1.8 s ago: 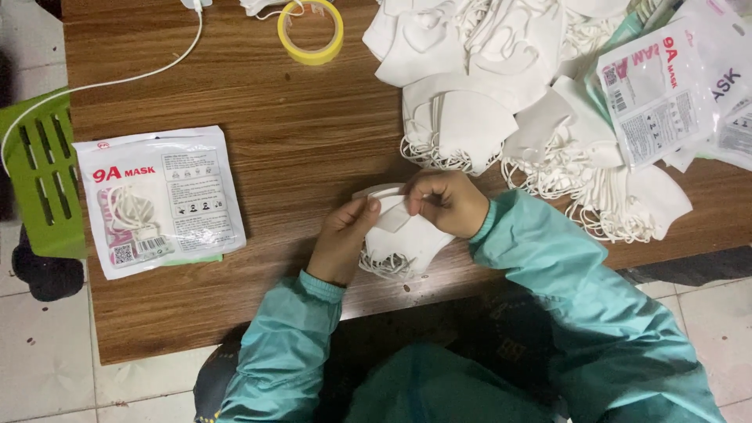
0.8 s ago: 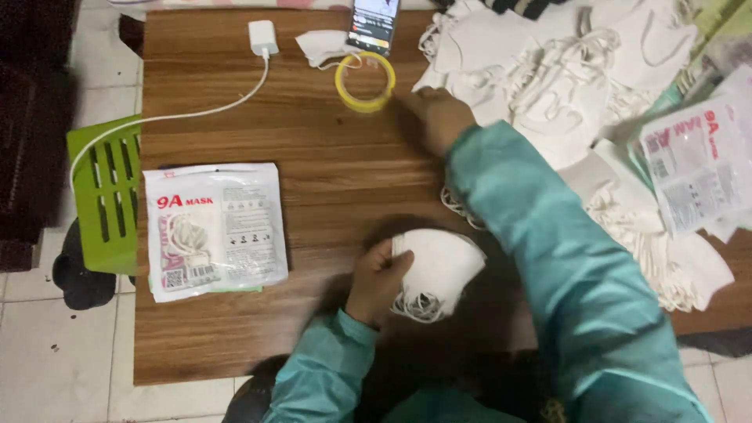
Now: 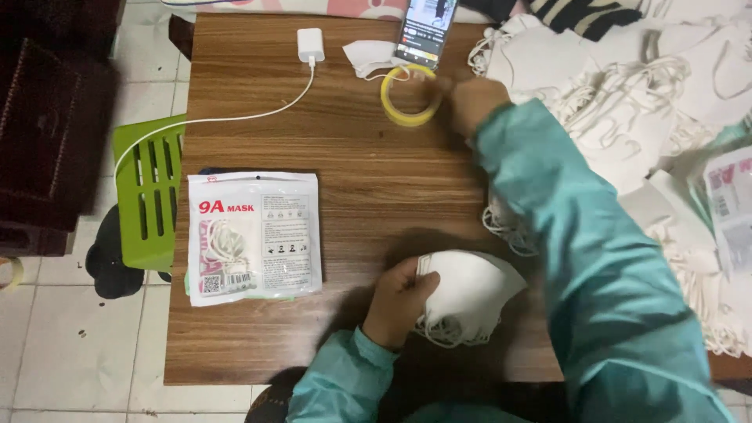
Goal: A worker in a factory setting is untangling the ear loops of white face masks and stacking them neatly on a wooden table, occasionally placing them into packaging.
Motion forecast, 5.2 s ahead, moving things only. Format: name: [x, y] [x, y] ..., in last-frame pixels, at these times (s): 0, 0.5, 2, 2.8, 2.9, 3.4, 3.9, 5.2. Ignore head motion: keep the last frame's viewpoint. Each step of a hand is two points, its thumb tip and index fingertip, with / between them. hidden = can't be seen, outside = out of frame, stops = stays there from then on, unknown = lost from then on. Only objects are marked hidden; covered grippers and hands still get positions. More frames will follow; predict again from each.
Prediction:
stack of white face masks: [465, 295] [443, 281] [458, 291] [453, 286] [455, 288] [463, 300] [454, 297] [450, 286]
left hand: [436, 277]/[442, 274] [420, 261]/[418, 244] [440, 272]/[431, 251] [424, 269]/[432, 252] [425, 271]/[433, 255] [434, 278]/[438, 260] [437, 288]/[439, 266] [407, 274]/[415, 259]
right hand: [460, 112]/[461, 107] [473, 296]/[495, 272] [452, 257]/[450, 252] [431, 75]/[416, 57] [429, 85]/[419, 57] [492, 203]/[479, 183] [483, 303]/[479, 266] [474, 40]/outside

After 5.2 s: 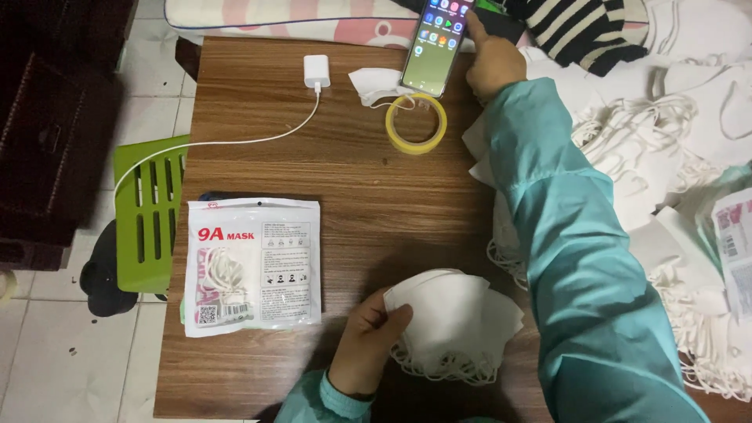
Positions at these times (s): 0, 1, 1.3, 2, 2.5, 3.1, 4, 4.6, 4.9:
stack of white face masks: [452, 322] [440, 320] [441, 318] [442, 317] [444, 321] [451, 332] [437, 313] [448, 323] [438, 318]
left hand: [408, 308]/[416, 292] [407, 307]/[394, 263] [411, 306]/[426, 296] [396, 301]/[407, 287] [401, 300]/[406, 286] [416, 302]/[419, 300] [389, 294]/[365, 321] [402, 294]/[411, 302] [409, 298]/[415, 293]
right hand: [479, 69]/[468, 8] [468, 339]/[479, 292] [464, 338]/[477, 281] [473, 324]/[482, 294] [482, 319]/[500, 304] [448, 259]/[451, 252] [440, 34]/[436, 4] [500, 275]/[485, 251] [466, 332]/[475, 280]

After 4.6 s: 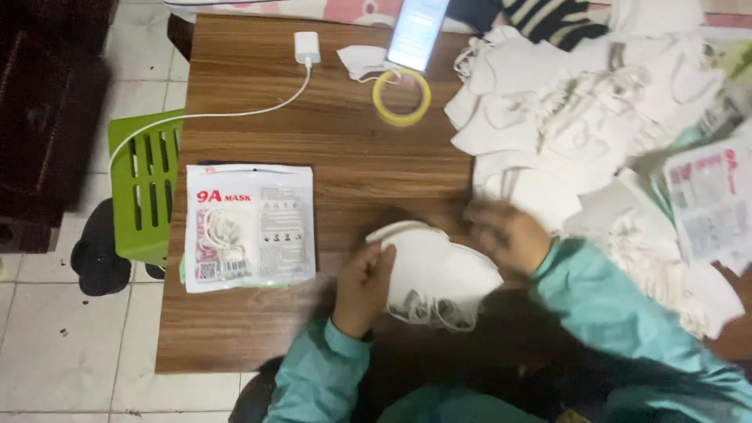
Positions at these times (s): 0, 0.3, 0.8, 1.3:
left hand: [390, 248]/[398, 258] [397, 250]/[402, 248] [389, 247]/[398, 242] [386, 252]/[390, 240]
right hand: [479, 233]/[466, 213] [450, 293]/[457, 246] [455, 290]/[459, 246] [462, 271]/[457, 259]

